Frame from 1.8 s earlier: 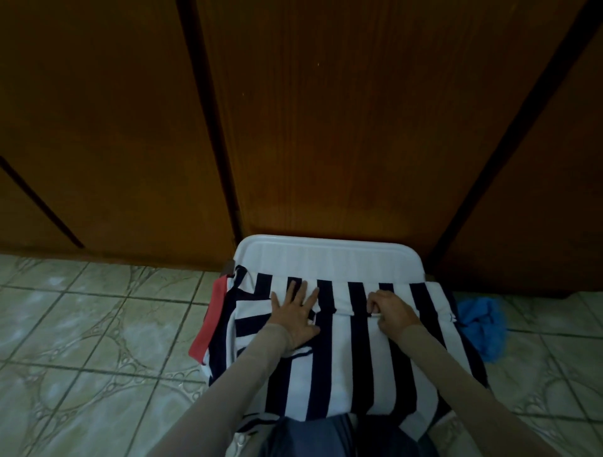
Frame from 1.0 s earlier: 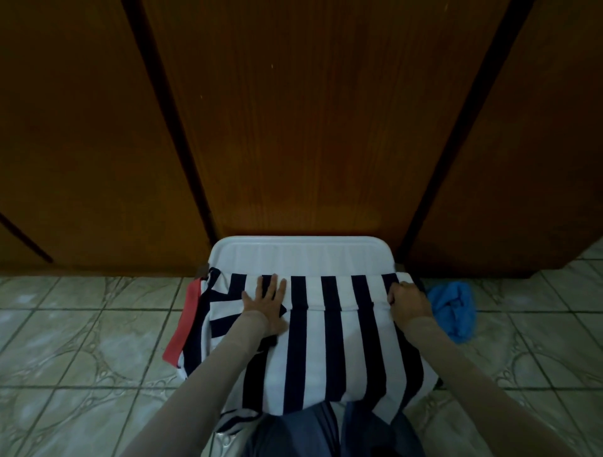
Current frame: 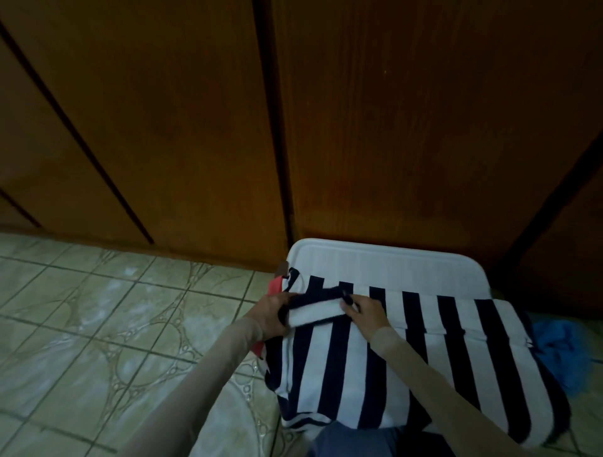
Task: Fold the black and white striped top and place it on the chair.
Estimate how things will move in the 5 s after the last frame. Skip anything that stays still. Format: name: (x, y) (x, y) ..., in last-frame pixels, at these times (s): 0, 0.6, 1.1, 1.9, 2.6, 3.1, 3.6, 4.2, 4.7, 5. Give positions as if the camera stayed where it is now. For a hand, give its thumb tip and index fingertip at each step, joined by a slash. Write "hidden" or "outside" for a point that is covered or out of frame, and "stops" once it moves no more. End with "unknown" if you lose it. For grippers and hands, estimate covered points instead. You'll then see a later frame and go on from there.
black and white striped polo shirt with coral collar: (396, 358) (399, 359) (392, 359) (388, 336) (386, 317) (383, 318) (389, 321) (389, 320) (387, 302) (383, 292)
left hand: (294, 326)/(301, 302) (298, 297)/(288, 285) (354, 324)/(347, 295) (357, 296)/(351, 269) (353, 292)/(346, 265) (377, 340)/(372, 312) (365, 365)/(385, 335) (347, 359)/(367, 354) (353, 319)/(357, 320) (361, 284)/(357, 290)
right hand: (340, 301)/(343, 312) (380, 302)/(381, 297) (432, 335)/(434, 317) (436, 309)/(434, 281) (432, 302)/(433, 281) (469, 361)/(468, 348) (512, 399)/(512, 381) (498, 395)/(478, 376) (523, 350)/(512, 347) (515, 312)/(516, 317)

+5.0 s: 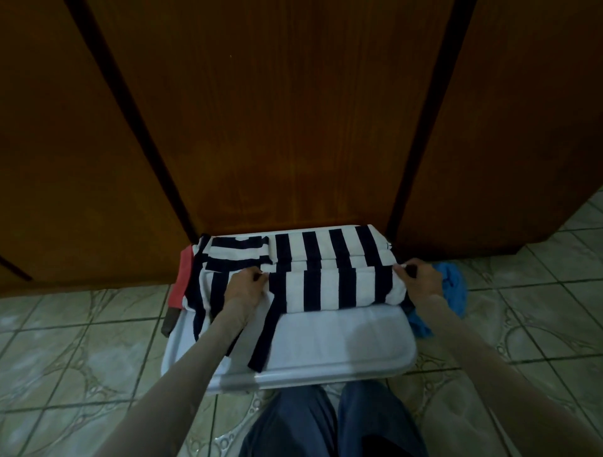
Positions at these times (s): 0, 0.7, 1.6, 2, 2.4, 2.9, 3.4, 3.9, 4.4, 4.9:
left hand: (265, 271)/(264, 277) (275, 263)/(263, 253) (340, 274)/(335, 262) (307, 271)/(312, 258) (269, 265)/(277, 246) (259, 286)/(265, 276) (289, 272)/(282, 250) (214, 289)/(226, 274) (203, 318)/(211, 302) (187, 291)/(188, 281)
right hand: (396, 264)/(399, 269) (382, 251)/(396, 243) (402, 288)/(413, 289) (399, 272)/(403, 260) (367, 251)/(361, 245) (376, 266)/(367, 250) (337, 275)/(342, 250) (273, 308)/(243, 279) (269, 320)/(248, 313) (249, 225)/(251, 225)

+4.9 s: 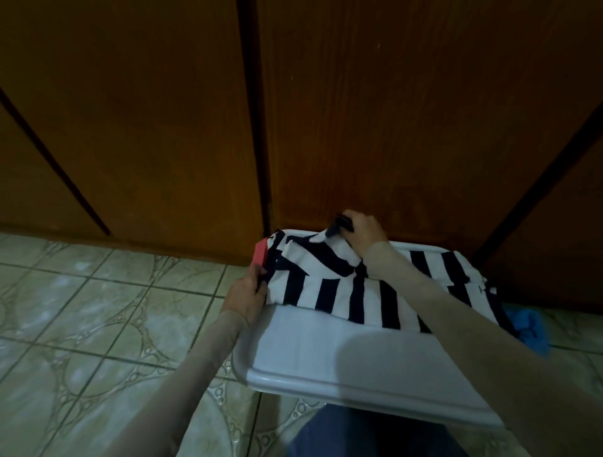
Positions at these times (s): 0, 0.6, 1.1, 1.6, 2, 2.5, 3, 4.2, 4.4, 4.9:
black and white striped polo shirt with coral collar: (377, 283) (374, 280) (376, 283) (377, 285) (377, 285) (373, 285) (361, 285) (379, 298) (365, 292) (348, 290)
left hand: (263, 281)/(264, 270) (279, 283)/(289, 263) (286, 266)/(277, 276) (288, 274)/(281, 251) (304, 287)/(295, 260) (327, 293)/(317, 264) (397, 296)/(390, 269) (449, 285)/(443, 274) (418, 249)/(422, 251) (364, 267)/(346, 268)
right hand: (338, 226)/(339, 227) (311, 231)/(312, 229) (341, 292)/(328, 290) (331, 291)/(321, 270) (347, 303)/(339, 271) (413, 310)/(414, 278) (479, 282)/(491, 284) (496, 274)/(493, 275) (427, 263)/(429, 257) (404, 299)/(390, 295)

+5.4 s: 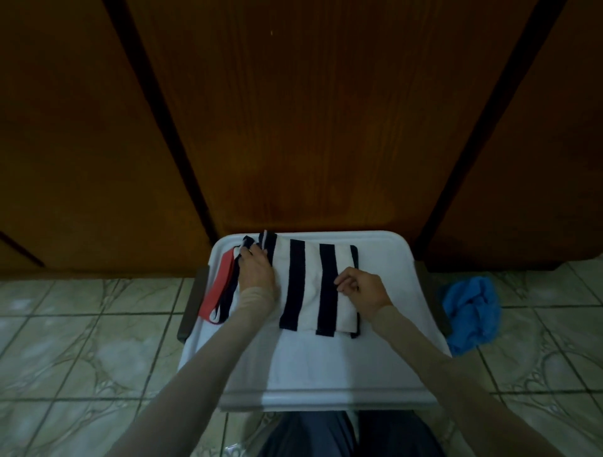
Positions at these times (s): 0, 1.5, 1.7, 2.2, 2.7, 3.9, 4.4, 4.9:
black and white striped polo shirt with coral collar: (287, 285) (307, 298) (305, 298) (306, 300) (305, 295) (305, 294) (306, 296) (308, 299)
left hand: (257, 263)/(250, 254) (296, 309)/(325, 284) (299, 309)/(297, 282) (298, 314)/(277, 288) (303, 295)/(295, 271) (304, 270)/(291, 248) (284, 274)/(275, 249) (296, 312)/(294, 283)
right hand: (346, 287)/(336, 287) (338, 324)/(343, 322) (343, 308)/(337, 296) (314, 313)/(338, 280) (314, 295)/(316, 271) (307, 267)/(310, 241) (325, 267)/(332, 243) (344, 295)/(343, 272)

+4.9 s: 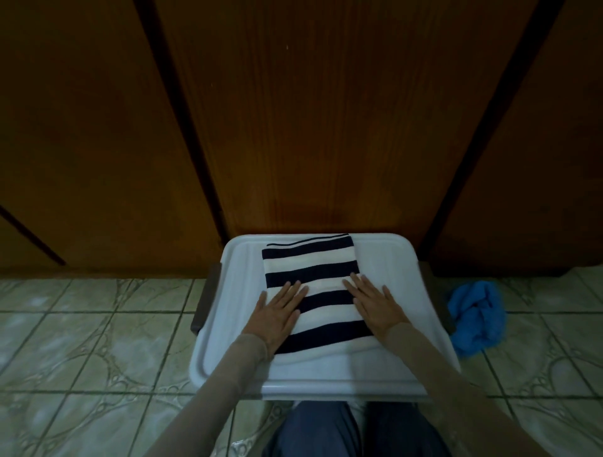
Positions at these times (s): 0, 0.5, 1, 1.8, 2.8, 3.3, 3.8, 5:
black and white striped polo shirt with coral collar: (317, 296) (318, 307) (322, 313) (321, 312) (316, 312) (315, 302) (336, 306) (313, 300)
left hand: (304, 307)/(303, 280) (276, 328)/(293, 305) (271, 304)/(274, 308) (296, 302)/(294, 299) (297, 336)/(292, 294) (283, 296)/(274, 298) (262, 286)/(257, 282) (272, 280)/(260, 281)
right hand: (351, 292)/(350, 271) (373, 324)/(349, 299) (358, 313)/(352, 318) (345, 290)/(342, 278) (340, 343)/(336, 291) (351, 294)/(352, 291) (383, 291)/(378, 307) (349, 276)/(360, 291)

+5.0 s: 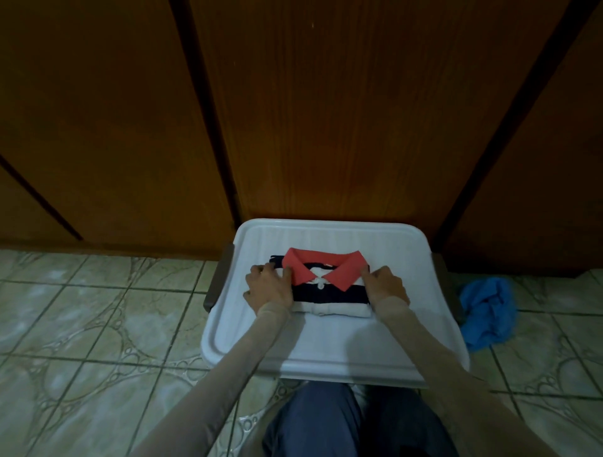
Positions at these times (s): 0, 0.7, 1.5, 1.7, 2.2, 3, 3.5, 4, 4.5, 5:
black and white striped polo shirt with coral collar: (324, 285) (321, 283) (365, 300) (428, 303) outside hidden hidden hidden hidden hidden
left hand: (285, 262)/(272, 264) (284, 260)/(266, 271) (340, 276)/(328, 258) (405, 273)/(389, 250) outside unknown
right hand: (361, 263)/(370, 279) (345, 260)/(369, 271) (402, 284)/(406, 258) (475, 294)/(486, 263) outside unknown

